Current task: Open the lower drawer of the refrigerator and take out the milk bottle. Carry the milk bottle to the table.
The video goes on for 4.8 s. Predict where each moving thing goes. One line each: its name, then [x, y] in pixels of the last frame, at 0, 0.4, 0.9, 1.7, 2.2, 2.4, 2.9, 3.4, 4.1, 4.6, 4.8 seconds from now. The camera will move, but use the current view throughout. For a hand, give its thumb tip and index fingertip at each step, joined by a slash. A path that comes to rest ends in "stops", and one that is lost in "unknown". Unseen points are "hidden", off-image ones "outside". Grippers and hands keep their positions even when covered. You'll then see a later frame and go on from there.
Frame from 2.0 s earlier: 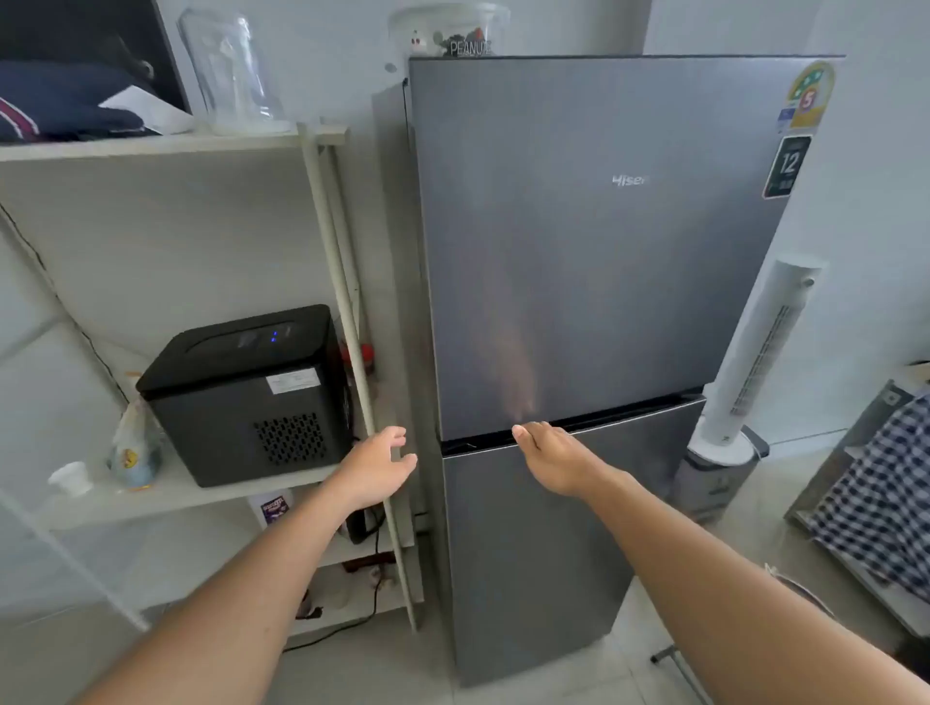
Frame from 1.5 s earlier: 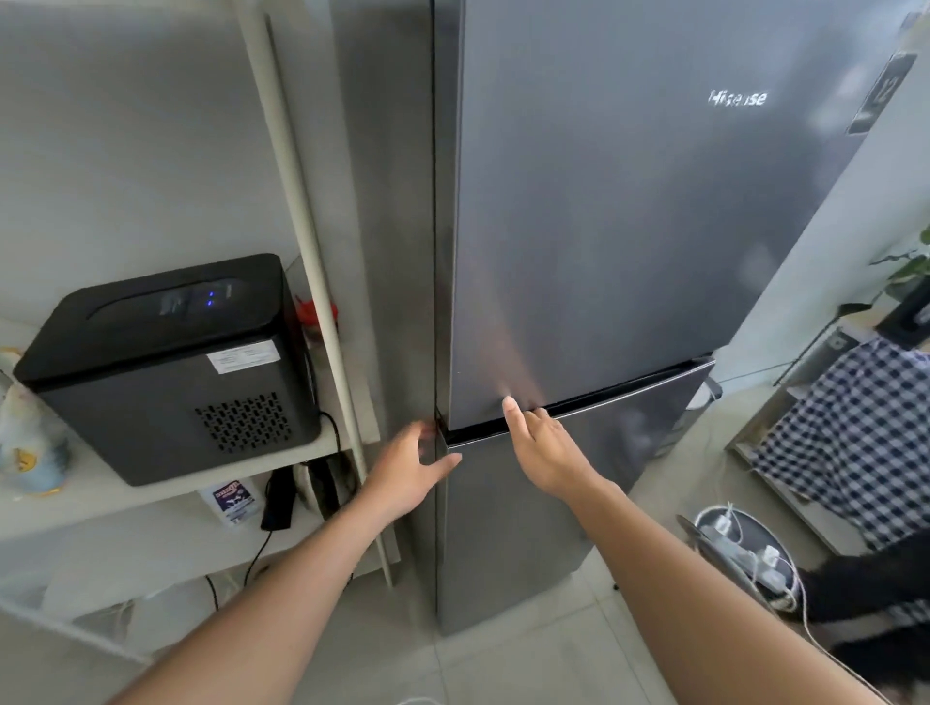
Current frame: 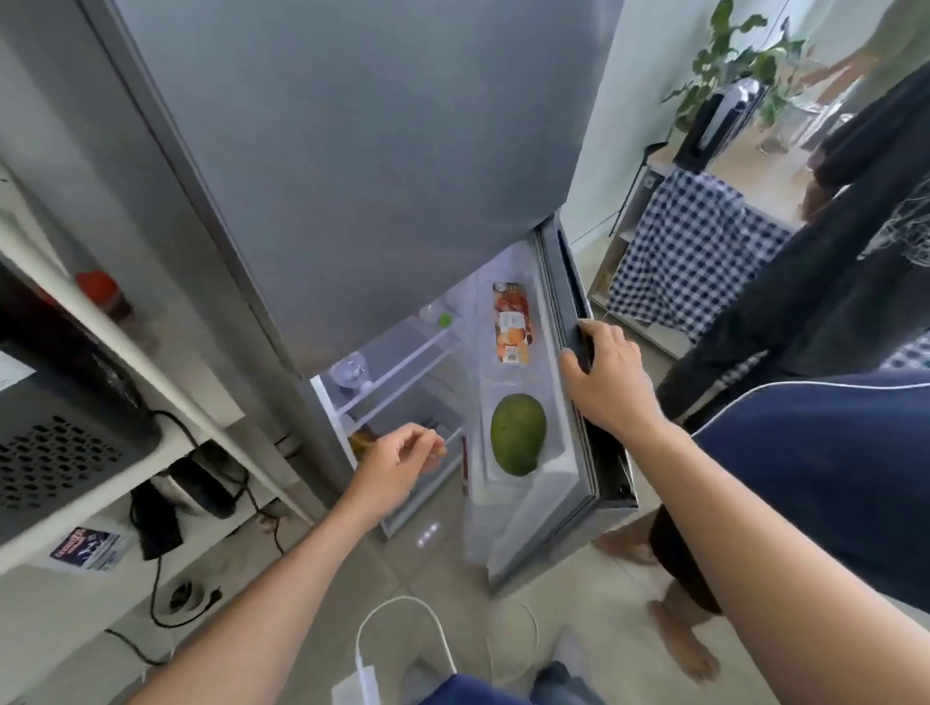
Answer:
grey lower refrigerator door: [564, 419] [594, 406] [592, 394] [585, 394] [583, 393] [578, 395] [543, 411] [475, 406] [460, 386] stops
white plastic milk bottle: hidden hidden hidden [514, 468] [487, 465] [462, 471] [414, 483] [328, 489] [274, 508] [299, 503] [313, 514]
blue bottle cap: hidden hidden hidden [497, 431] [471, 427] [463, 427] [408, 430] [312, 429] [248, 442] [256, 439] [259, 451]
left hand: [431, 435]/[440, 450] [519, 458]/[525, 465] [545, 453]/[555, 469] [491, 440]/[509, 453] [457, 418]/[474, 440] [441, 418]/[449, 447] [387, 436]/[400, 479] [280, 437]/[305, 480] [211, 455]/[234, 512] [231, 457]/[275, 472] [235, 470]/[282, 492]
right hand: [566, 351]/[583, 324] [619, 362]/[633, 318] [633, 360]/[640, 320] [622, 359]/[634, 317] [622, 358]/[634, 317] [610, 358]/[626, 317] [518, 359]/[570, 320] [430, 364]/[489, 325] [341, 449]/[368, 372] [311, 531]/[299, 435] [330, 540]/[313, 445]

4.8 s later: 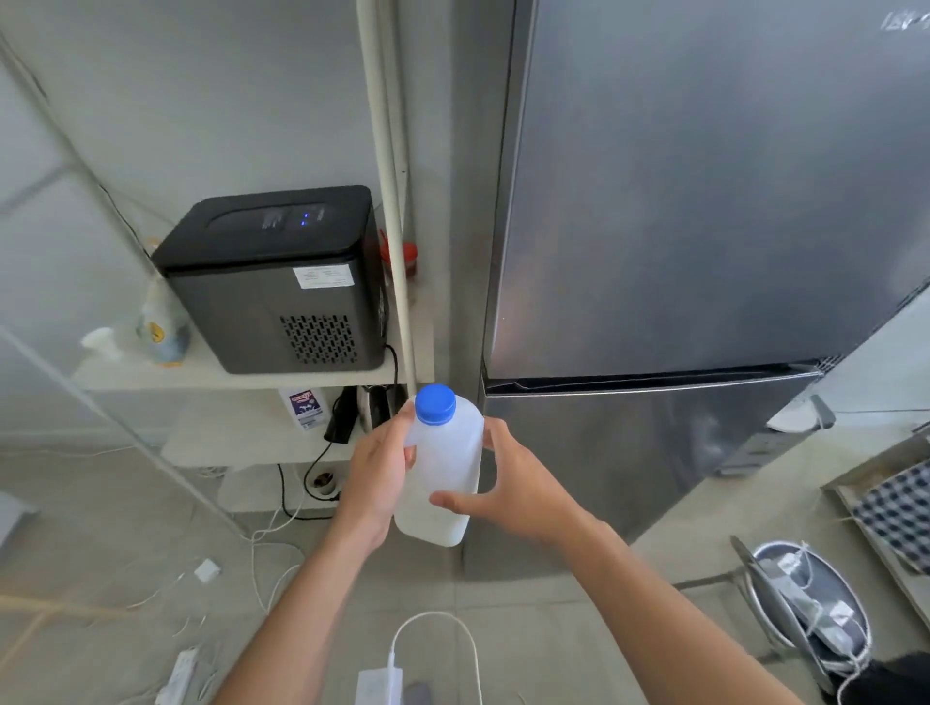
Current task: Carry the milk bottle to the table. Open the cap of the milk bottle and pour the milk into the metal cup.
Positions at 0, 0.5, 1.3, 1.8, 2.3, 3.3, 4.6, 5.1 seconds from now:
white plastic milk bottle: [439, 470] [412, 561] outside outside hidden hidden hidden hidden
blue bottle cap: [434, 403] [379, 482] outside hidden hidden hidden hidden hidden
left hand: [415, 404]/[432, 438] [359, 498]/[378, 560] outside unknown
right hand: [438, 496]/[468, 425] [417, 595]/[428, 494] outside outside unknown

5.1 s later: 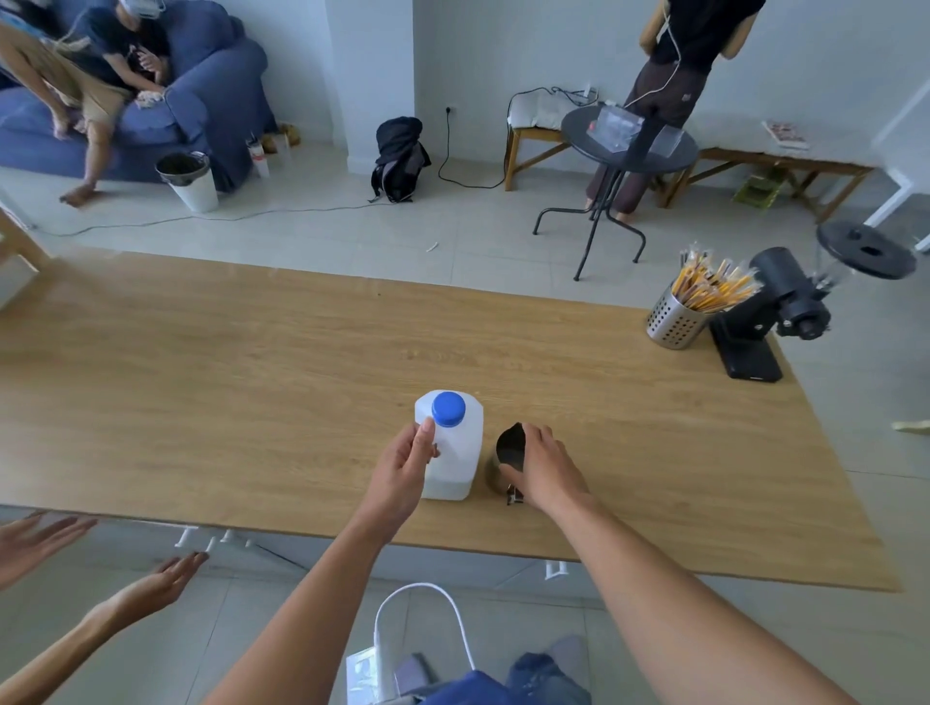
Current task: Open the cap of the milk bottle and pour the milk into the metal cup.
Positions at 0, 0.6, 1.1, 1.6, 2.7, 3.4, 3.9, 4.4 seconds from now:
white plastic milk bottle: [449, 448] [446, 455] [448, 454] [450, 445] [452, 441] [451, 445] [452, 459] [453, 478]
blue bottle cap: [448, 408] [449, 403] [447, 411] [566, 410] hidden [574, 498] stops
metal cup with spout: [507, 458] [514, 468] [514, 468] [514, 468] [514, 468] [525, 468] stops
left hand: [430, 422]/[441, 453] [421, 426]/[441, 456] [417, 424]/[433, 459] [417, 423]/[426, 463] [416, 420]/[426, 469] [421, 423]/[428, 468] [446, 417]/[424, 458] [483, 435]/[444, 455]
right hand: [503, 462]/[526, 427] [426, 394]/[478, 412] [470, 413]/[434, 390] [557, 415]/[570, 400] [562, 457]/[578, 461] [511, 480]/[549, 458] [510, 486]/[537, 463] [509, 484]/[536, 460]

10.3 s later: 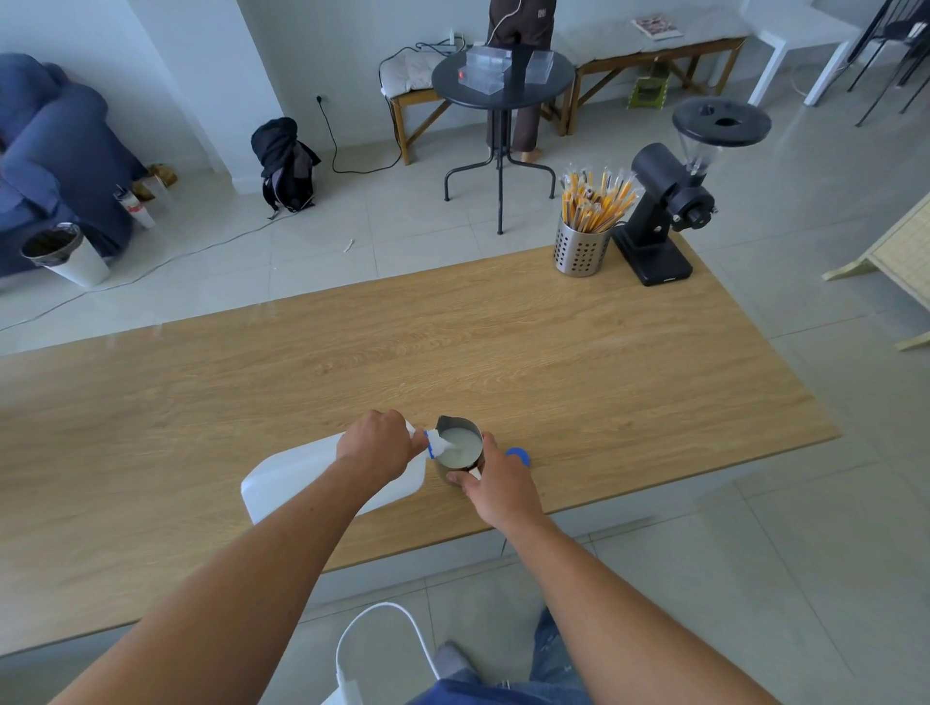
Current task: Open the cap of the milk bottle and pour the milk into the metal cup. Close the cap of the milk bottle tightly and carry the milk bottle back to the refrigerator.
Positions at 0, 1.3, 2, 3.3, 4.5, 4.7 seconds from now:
white plastic milk bottle: [336, 472] [335, 470] [335, 471] [368, 465] [363, 475] [357, 476]
blue bottle cap: [519, 458] [519, 458] [519, 458] hidden [488, 411] [391, 410]
metal cup with spout: [458, 448] [458, 448] [459, 448] [443, 451] [419, 473] [419, 473]
left hand: [418, 425]/[387, 449] [421, 424]/[392, 444] [421, 424]/[393, 443] [355, 413]/[330, 452] [331, 442]/[320, 489] [326, 441]/[310, 490]
right hand: [451, 471]/[480, 437] [452, 471]/[476, 442] [451, 469]/[475, 442] [448, 468]/[469, 452] [478, 414]/[490, 402] [386, 417]/[398, 408]

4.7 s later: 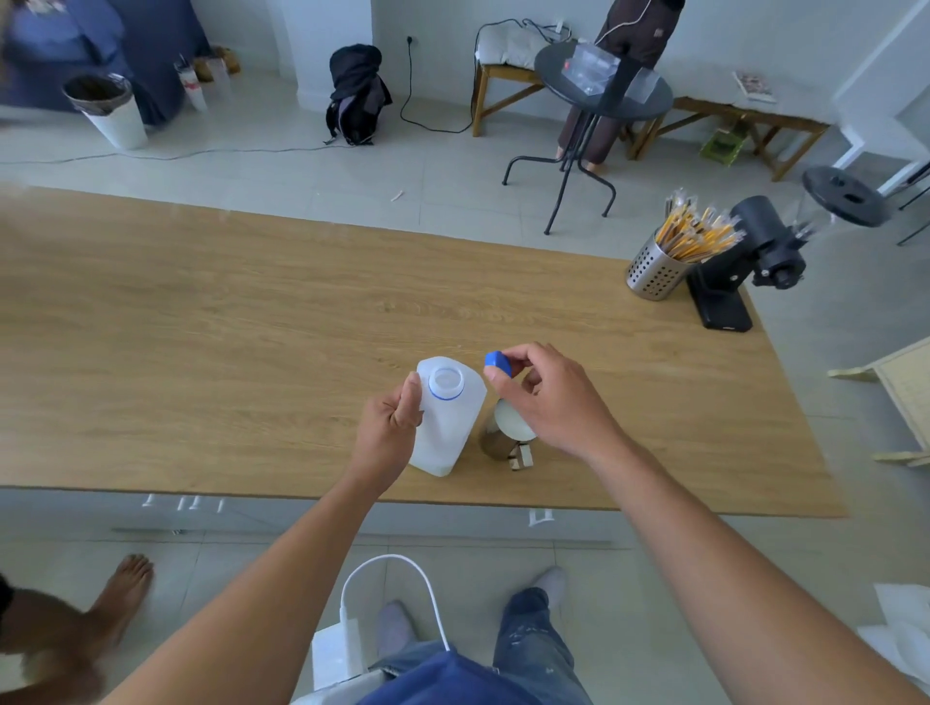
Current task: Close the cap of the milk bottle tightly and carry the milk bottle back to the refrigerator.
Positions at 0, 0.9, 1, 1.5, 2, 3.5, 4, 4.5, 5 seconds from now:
white plastic milk bottle: [443, 417] [437, 429] [435, 429] [432, 430] [426, 432] [463, 461] [533, 570] outside outside
blue bottle cap: [498, 365] [444, 386] [444, 388] [436, 379] [431, 374] [470, 423] [548, 535] outside outside
left hand: [420, 375]/[397, 417] [416, 373]/[400, 418] [415, 372]/[400, 417] [405, 369]/[399, 419] [400, 368]/[393, 419] [431, 402]/[420, 455] [514, 501]/[497, 543] [662, 670]/[651, 700] outside
right hand: [494, 370]/[500, 365] [471, 383]/[420, 372] [476, 381]/[421, 377] [414, 379]/[468, 376] [416, 360]/[456, 385] [454, 446]/[479, 406] [534, 570]/[558, 505] outside/[721, 698] outside

